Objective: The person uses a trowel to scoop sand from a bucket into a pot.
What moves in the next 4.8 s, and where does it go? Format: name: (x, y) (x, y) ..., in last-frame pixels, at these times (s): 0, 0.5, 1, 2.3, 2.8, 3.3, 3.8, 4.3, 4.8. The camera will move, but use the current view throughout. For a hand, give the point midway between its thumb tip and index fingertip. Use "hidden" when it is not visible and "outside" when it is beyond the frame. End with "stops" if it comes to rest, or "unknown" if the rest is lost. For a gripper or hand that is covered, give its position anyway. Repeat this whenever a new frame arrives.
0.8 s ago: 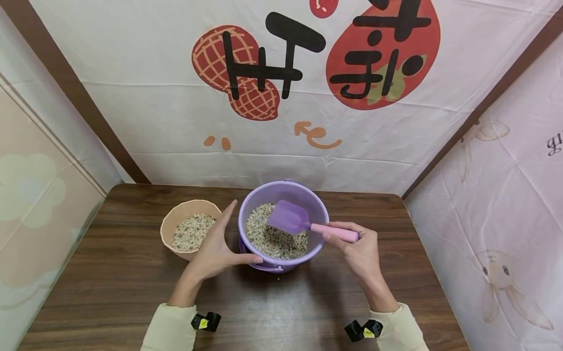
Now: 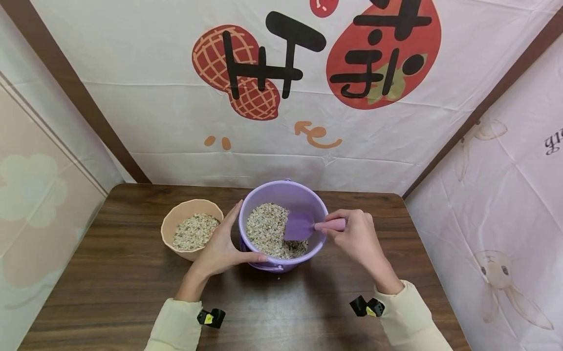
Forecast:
purple trowel with pink handle: (310, 226) (307, 224) (302, 223) (285, 222) (287, 217) (300, 218) (304, 222) (301, 225) (295, 222)
right hand: (311, 226) (304, 221) (301, 218) (289, 218) (295, 218) (309, 219) (315, 224) (312, 227) (305, 225)

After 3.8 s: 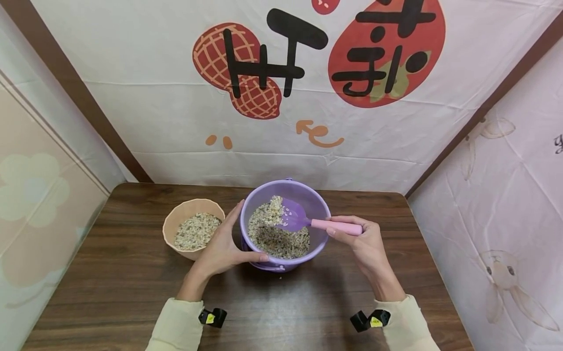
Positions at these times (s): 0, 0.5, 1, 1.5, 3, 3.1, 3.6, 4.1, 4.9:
purple trowel with pink handle: (306, 221) (303, 225) (297, 222) (265, 215) (237, 209) (235, 211) (230, 213) (235, 209) (288, 213)
right hand: (317, 224) (314, 227) (307, 225) (275, 215) (236, 204) (233, 205) (227, 207) (236, 206) (296, 213)

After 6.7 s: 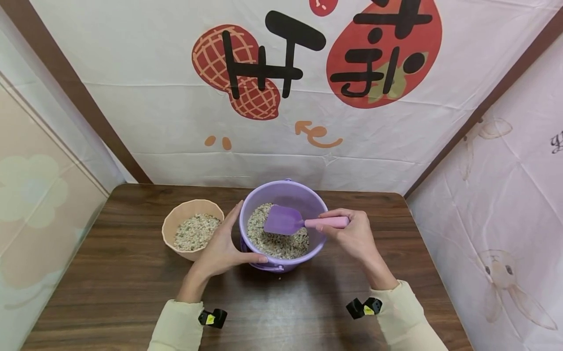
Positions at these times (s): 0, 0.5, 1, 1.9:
right hand: (306, 222) (296, 221) (294, 222) (300, 223)

